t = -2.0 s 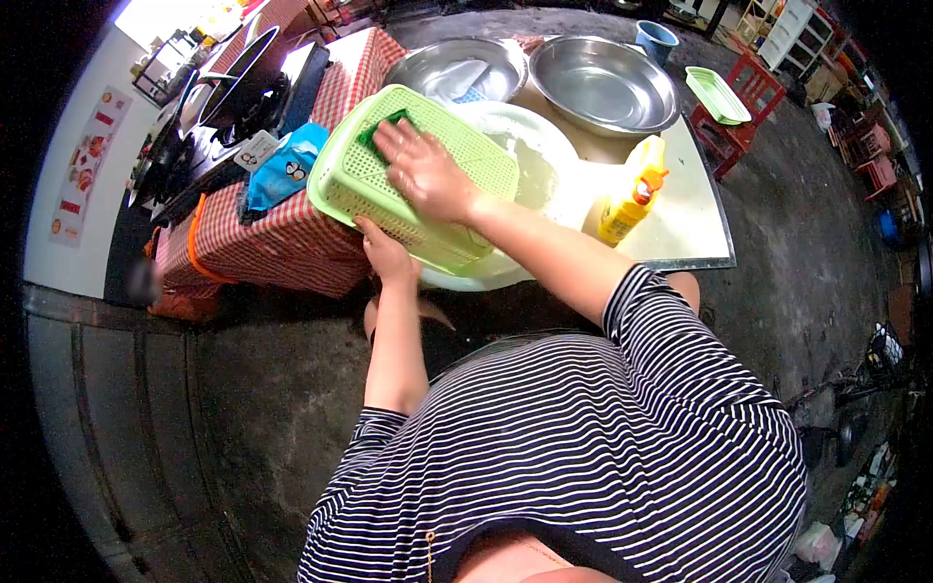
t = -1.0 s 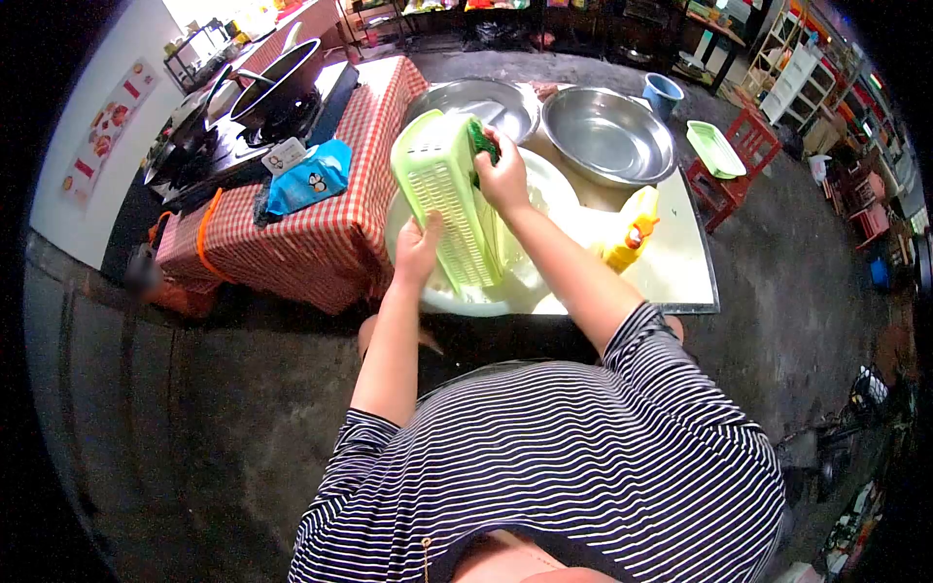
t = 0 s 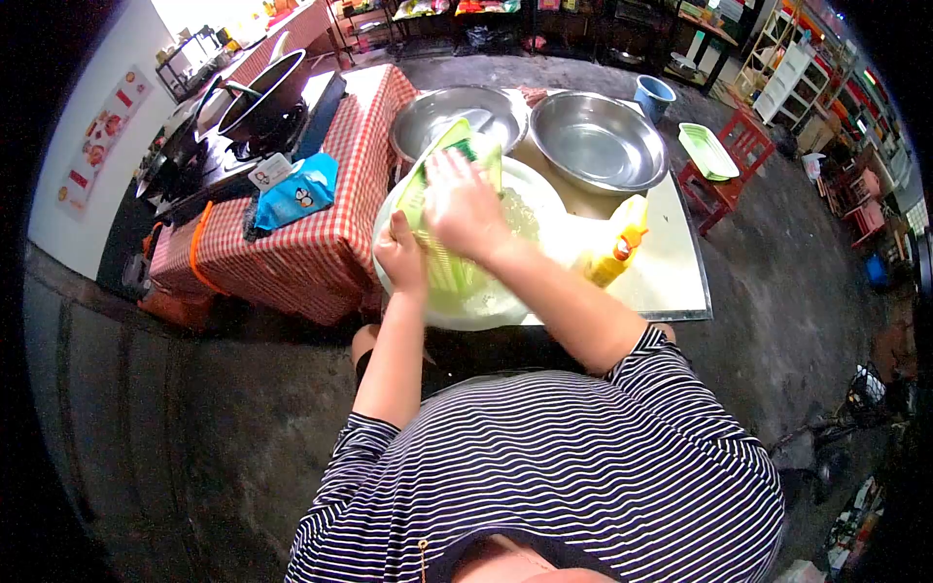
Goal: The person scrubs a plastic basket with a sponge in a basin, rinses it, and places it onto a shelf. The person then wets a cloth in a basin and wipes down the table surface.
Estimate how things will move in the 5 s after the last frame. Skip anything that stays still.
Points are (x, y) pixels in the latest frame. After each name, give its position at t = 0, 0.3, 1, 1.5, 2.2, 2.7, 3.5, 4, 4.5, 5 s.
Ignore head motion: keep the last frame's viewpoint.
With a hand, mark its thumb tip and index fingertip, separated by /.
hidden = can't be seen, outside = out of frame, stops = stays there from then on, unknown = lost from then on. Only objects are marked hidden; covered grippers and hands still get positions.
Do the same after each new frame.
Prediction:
light green plastic basket: (445, 211) (437, 214) (426, 220) (464, 231) (462, 228) (482, 228) (474, 206) (479, 203) (477, 213) (454, 207)
green scouring sponge: (458, 153) (446, 155) (450, 145) (412, 189) (467, 180) (497, 176) (439, 153) (525, 131) (430, 164) (512, 152)
left hand: (396, 211)/(416, 224) (375, 226)/(397, 236) (359, 234)/(359, 223) (377, 213)/(398, 229) (377, 226)/(395, 217) (436, 177)/(425, 203) (373, 235)/(397, 247) (396, 220)/(416, 231) (391, 184)/(419, 181) (372, 227)/(378, 217)
right hand: (429, 191)/(436, 159) (426, 195)/(425, 163) (457, 157)/(461, 140) (429, 202)/(422, 177) (513, 161)/(509, 153) (502, 178)/(499, 164) (449, 169)/(449, 149) (535, 132)/(535, 127) (429, 201)/(423, 184) (523, 145)/(514, 145)

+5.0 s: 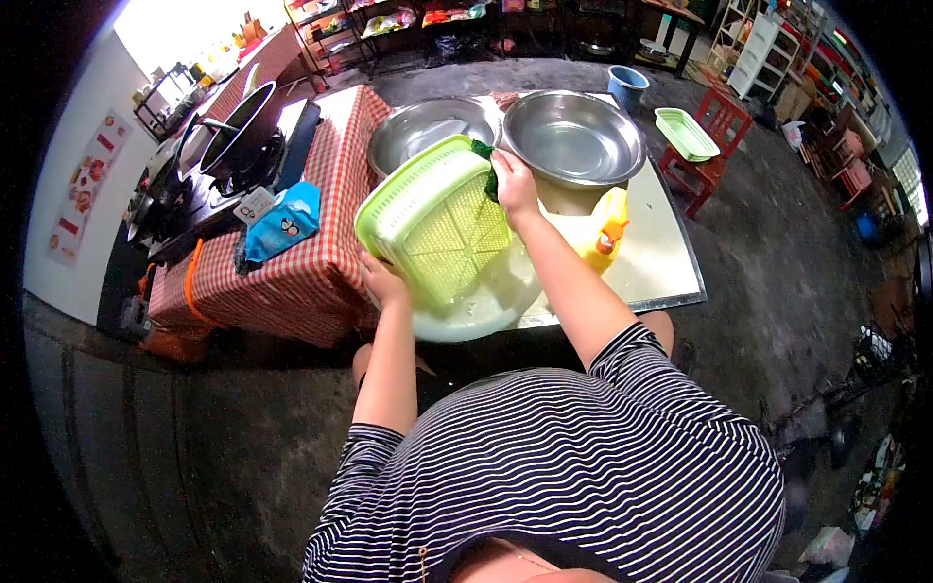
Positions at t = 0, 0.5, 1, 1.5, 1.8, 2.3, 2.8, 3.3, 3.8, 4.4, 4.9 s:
light green plastic basket: (434, 222) (438, 240) (428, 236) (445, 251) (444, 242) (427, 235) (423, 238) (422, 238) (418, 240) (421, 233) (392, 189)
green scouring sponge: (485, 160) (404, 190) (462, 198) (404, 193) (491, 180) (419, 205) (449, 201) (428, 228) (475, 211) (433, 244) (508, 228)
left hand: (357, 251)/(362, 240) (383, 197)/(373, 222) (360, 212)/(360, 233) (354, 258)/(378, 258) (353, 250)/(376, 249) (350, 256)/(374, 253) (347, 258)/(371, 257) (352, 262)/(373, 268) (352, 265)/(372, 266) (348, 263)/(369, 262) (304, 256)/(323, 239)
right hand: (495, 153)/(487, 154) (409, 229)/(396, 215) (473, 184)/(466, 183) (435, 204)/(425, 195) (515, 178)/(513, 182) (431, 242)/(428, 208) (458, 227)/(456, 199) (427, 259)/(434, 221) (471, 227)/(475, 201) (461, 269)/(453, 231) (508, 244)/(521, 222)

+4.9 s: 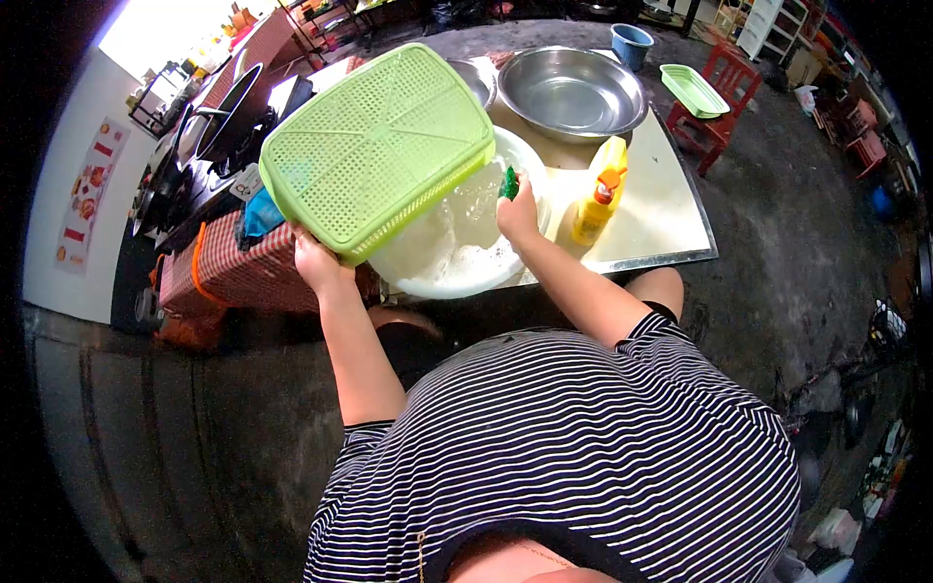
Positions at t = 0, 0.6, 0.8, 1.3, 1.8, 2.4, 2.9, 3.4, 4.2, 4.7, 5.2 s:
light green plastic basket: (379, 150) (363, 153) (343, 145) (462, 158) (438, 122) (417, 101) (431, 96) stops
green scouring sponge: (509, 185) (490, 205) (416, 204) stops
left hand: (293, 222)/(312, 204) (300, 232)/(313, 213) (300, 231)/(314, 223) (441, 264)/(450, 254) (419, 223)/(423, 201) (415, 234)/(403, 218) (419, 233)/(405, 218) (430, 244)/(413, 226) (426, 240)/(415, 220) (431, 248)/(422, 229) (397, 172)/(391, 157)
right hand: (503, 198)/(516, 175) (498, 200)/(506, 172) (492, 183)/(495, 170) (540, 154)/(504, 162) (526, 121)/(488, 127) (443, 72)/(439, 86) (456, 120)/(462, 104) (478, 224)/(483, 217) (479, 199)/(471, 188) (461, 196)/(453, 169) (700, 145)/(693, 128)

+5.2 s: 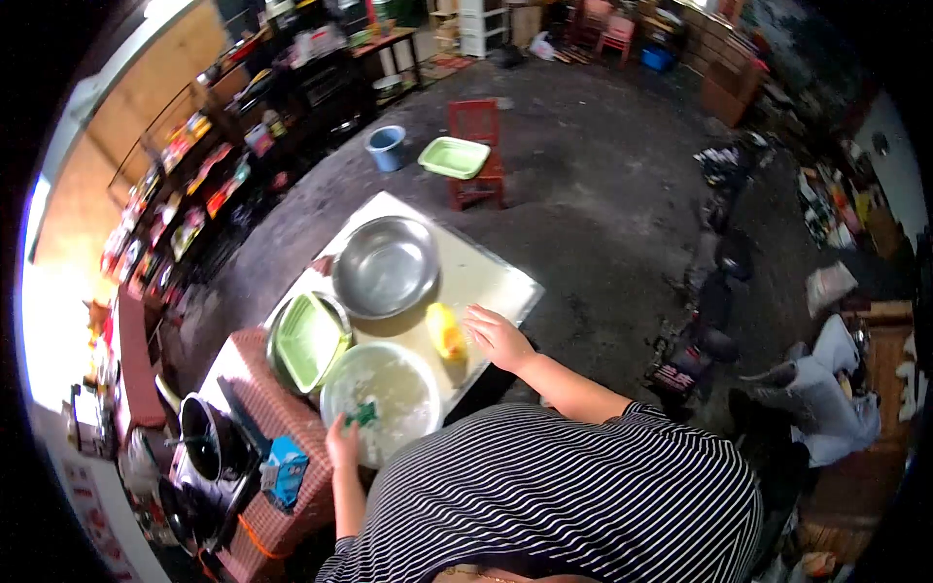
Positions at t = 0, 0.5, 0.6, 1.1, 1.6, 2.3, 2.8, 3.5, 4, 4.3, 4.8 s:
left hand: (355, 423)/(342, 415) (383, 367)/(365, 362) (384, 351)/(365, 346) (377, 327)/(364, 327) (400, 249)/(389, 252) (445, 263)/(427, 276) (410, 255)/(399, 273) (407, 213)/(403, 230) (374, 219)/(375, 235) (342, 206)/(342, 220) (317, 178)/(317, 190)
right hand: (474, 333)/(466, 322) (645, 289)/(640, 281) (660, 293)/(655, 287) (685, 254)/(680, 251) (676, 172)/(672, 171) (615, 124)/(610, 126) (502, 84)/(497, 87) (366, 94)/(362, 98) (339, 100)/(337, 104) (314, 111)/(312, 115) (276, 127)/(276, 130)

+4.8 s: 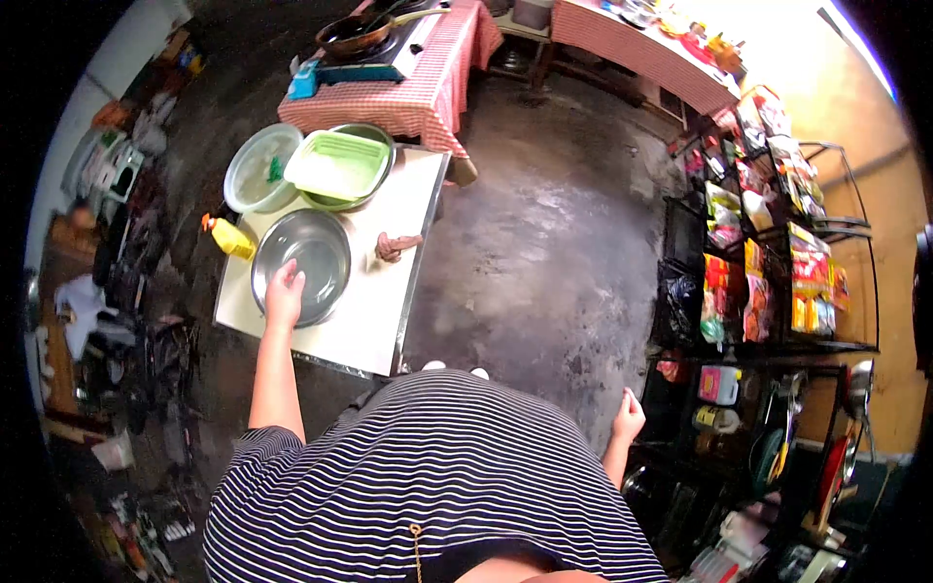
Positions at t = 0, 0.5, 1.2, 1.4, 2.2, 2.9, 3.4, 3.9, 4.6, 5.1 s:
light green plastic basket: (338, 165) (338, 165) (335, 165) (337, 169) (339, 160) (341, 163) (345, 155) (356, 162) (353, 139) (320, 115)
left hand: (301, 274)/(293, 260) (287, 277)/(280, 275) (351, 189)/(342, 199) (342, 191)/(339, 198) (326, 182)/(343, 177) (333, 185)/(343, 187) (343, 183)/(346, 190) (329, 188)/(343, 182) (350, 170)/(359, 167) (339, 180)/(348, 181)
right hand: (626, 394)/(626, 388) (593, 246)/(591, 242) (373, 140)/(373, 130) (364, 148)/(361, 140) (345, 157)/(330, 150) (356, 157)/(340, 156) (354, 120)/(345, 119) (361, 134)/(353, 135) (349, 103)/(336, 106) (353, 95)/(328, 98)

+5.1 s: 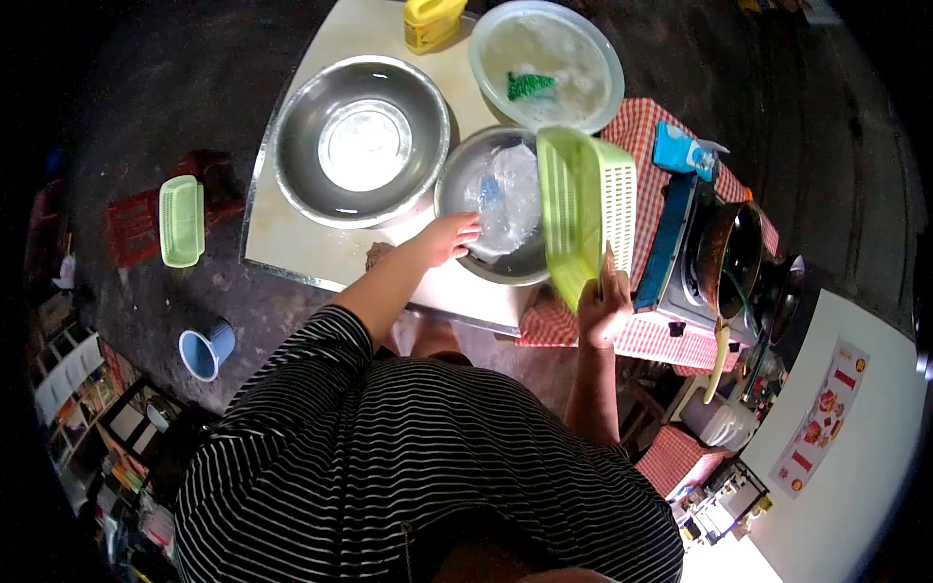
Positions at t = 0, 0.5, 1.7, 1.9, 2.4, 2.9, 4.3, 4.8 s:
light green plastic basket: (586, 216) (391, 116) (369, 132) (361, 140) (367, 143) (339, 164) (328, 188) (196, 244)
left hand: (474, 218)/(480, 221) (331, 156)/(344, 159) (324, 178)/(326, 181) (311, 186)/(306, 184) (323, 208)/(314, 196) (283, 201)/(292, 209) (270, 202)/(276, 194) (160, 274)/(157, 265)
right hand: (604, 284)/(611, 246) (447, 155)/(464, 128) (410, 155)/(429, 148) (407, 166)/(431, 151) (404, 177)/(419, 158) (402, 126)/(423, 108) (393, 179)/(400, 183) (238, 260)/(251, 260)

